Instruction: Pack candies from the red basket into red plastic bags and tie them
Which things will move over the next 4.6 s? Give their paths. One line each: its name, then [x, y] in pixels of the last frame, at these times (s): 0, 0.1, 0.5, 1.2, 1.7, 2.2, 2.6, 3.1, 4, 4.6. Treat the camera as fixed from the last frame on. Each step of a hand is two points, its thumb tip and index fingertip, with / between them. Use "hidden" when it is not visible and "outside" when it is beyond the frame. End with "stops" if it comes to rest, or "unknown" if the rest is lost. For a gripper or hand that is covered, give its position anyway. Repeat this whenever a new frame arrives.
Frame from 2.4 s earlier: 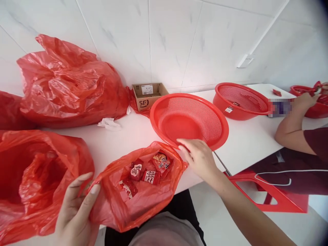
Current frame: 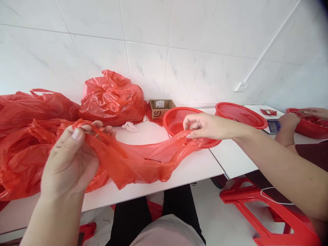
red plastic bag: [143, 163] [143, 162] [155, 160] [146, 159] [157, 162] [151, 153] [151, 160] [153, 171] [156, 171] [156, 174]
left hand: [80, 126]/[84, 127] [86, 128]/[88, 127] [143, 138]/[142, 115] [153, 126]/[154, 138] [146, 141]/[154, 136] [137, 161]/[143, 162] [131, 147]/[142, 144] [145, 163]/[149, 156] [147, 167]/[151, 160] [151, 168]/[156, 161]
right hand: [189, 135]/[191, 134] [187, 128]/[187, 124] [173, 120]/[170, 118] [154, 131]/[156, 125] [153, 130]/[145, 139] [164, 121]/[171, 127] [157, 119]/[160, 127] [162, 148]/[159, 150] [165, 149]/[163, 151] [160, 158]/[158, 160]

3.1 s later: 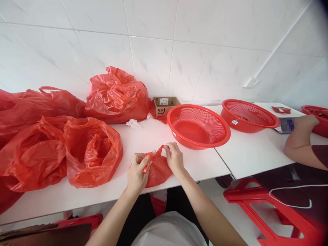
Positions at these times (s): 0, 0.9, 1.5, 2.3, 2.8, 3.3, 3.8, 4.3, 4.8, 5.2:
red plastic bag: [157, 169] [160, 169] [160, 172] [157, 167] [160, 164] [155, 158] [156, 149] [155, 154] [153, 163] [152, 167]
left hand: [149, 161]/[153, 154] [152, 165]/[155, 158] [155, 166]/[160, 159] [128, 153]/[131, 152] [163, 148]/[163, 144] [155, 138]/[158, 141] [149, 137]/[151, 137] [156, 147]/[156, 146] [153, 149]/[155, 146] [154, 151]/[155, 146]
right hand: [166, 147]/[164, 149] [169, 147]/[168, 150] [164, 156]/[162, 158] [177, 140]/[180, 150] [148, 132]/[157, 133] [164, 123]/[165, 124] [165, 133]/[168, 131] [166, 145]/[160, 139] [156, 152]/[160, 147] [158, 152]/[157, 152]

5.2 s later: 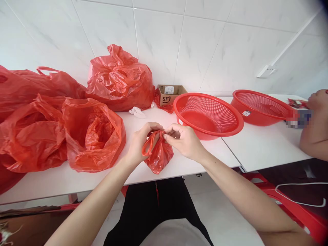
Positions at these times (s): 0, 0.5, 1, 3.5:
red plastic basket: [263, 107] [263, 107] [263, 107] [247, 100]
left hand: [160, 135]/[161, 130] [160, 134]/[161, 133] [159, 132]/[159, 133] [148, 122]/[143, 116]
right hand: [164, 136]/[163, 137] [165, 134]/[164, 134] [165, 147]/[166, 137] [256, 108]/[258, 101]

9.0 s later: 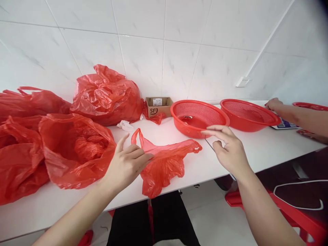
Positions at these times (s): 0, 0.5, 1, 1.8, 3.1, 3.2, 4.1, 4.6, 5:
red plastic bag: [161, 166] [165, 209] [169, 156] [169, 153] [161, 185] [160, 188] [168, 185] [166, 184] [165, 181]
red square candy packet: hidden hidden hidden hidden [190, 127] [189, 121] [159, 173] stops
dark brown candy packet: hidden hidden hidden hidden hidden hidden [189, 140] [170, 150] [156, 173]
left hand: [149, 157]/[151, 158] [150, 181]/[146, 186] [155, 163]/[154, 161] [145, 157]/[155, 146] unknown
right hand: [212, 143]/[198, 136] [185, 173]/[195, 174] [183, 163]/[174, 143] [187, 158]/[172, 148] [193, 129]/[189, 124] [191, 123]/[188, 120] [189, 148]/[187, 144] [169, 143]/[170, 142] [177, 134]/[175, 125]

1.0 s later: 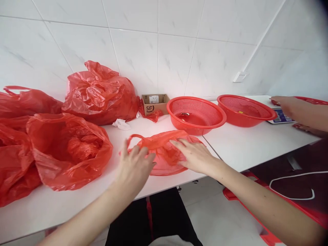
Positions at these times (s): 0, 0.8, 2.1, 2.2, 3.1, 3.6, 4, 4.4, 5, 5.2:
red plastic bag: [167, 153] [167, 150] [161, 173] [160, 175] [163, 176] [162, 174] [161, 173] stops
red square candy packet: hidden hidden [188, 124] [186, 117] [155, 171] [155, 171] [155, 171] [155, 171] hidden hidden
dark brown candy packet: hidden hidden hidden hidden [187, 137] [166, 148] [152, 172] stops
red candy packet with gold lettering: hidden hidden [173, 130] [173, 130] [173, 130] [174, 128] [175, 126] [176, 124] [140, 173] [140, 173]
left hand: [151, 161]/[150, 159] [141, 155]/[151, 143] unknown
right hand: [181, 160]/[171, 141] [184, 155]/[169, 145] [190, 126]/[187, 121] [188, 120]/[185, 117] [186, 145]/[184, 140] [165, 140]/[166, 140] [174, 131]/[172, 122] [179, 128]/[177, 127] [162, 128]/[159, 125] [178, 139]/[174, 133]

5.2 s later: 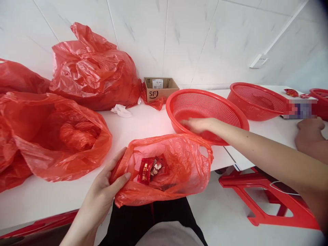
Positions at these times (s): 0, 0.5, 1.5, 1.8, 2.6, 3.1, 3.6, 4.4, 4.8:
red plastic bag: [164, 168] [161, 169] [161, 169] [159, 171] [157, 169] [155, 173] [160, 183] [142, 181] [139, 167]
small orange-red candy: [196, 118] [199, 118] hidden hidden [169, 158] [169, 158] hidden hidden hidden
small dark red candy: [197, 135] [197, 135] [158, 148] [147, 154] [147, 154] [147, 154] hidden hidden hidden
left hand: [133, 167]/[125, 148] [131, 169]/[123, 148] [133, 166]/[126, 148] [131, 169]/[123, 149] [128, 165]/[118, 144] unknown
right hand: [185, 130]/[181, 123] [194, 118]/[193, 118] [170, 146]/[160, 135] [166, 136]/[160, 133] [201, 137]/[193, 131] [207, 152]/[202, 144] [248, 35]/[239, 24] [159, 112]/[155, 106] [145, 106]/[130, 105]

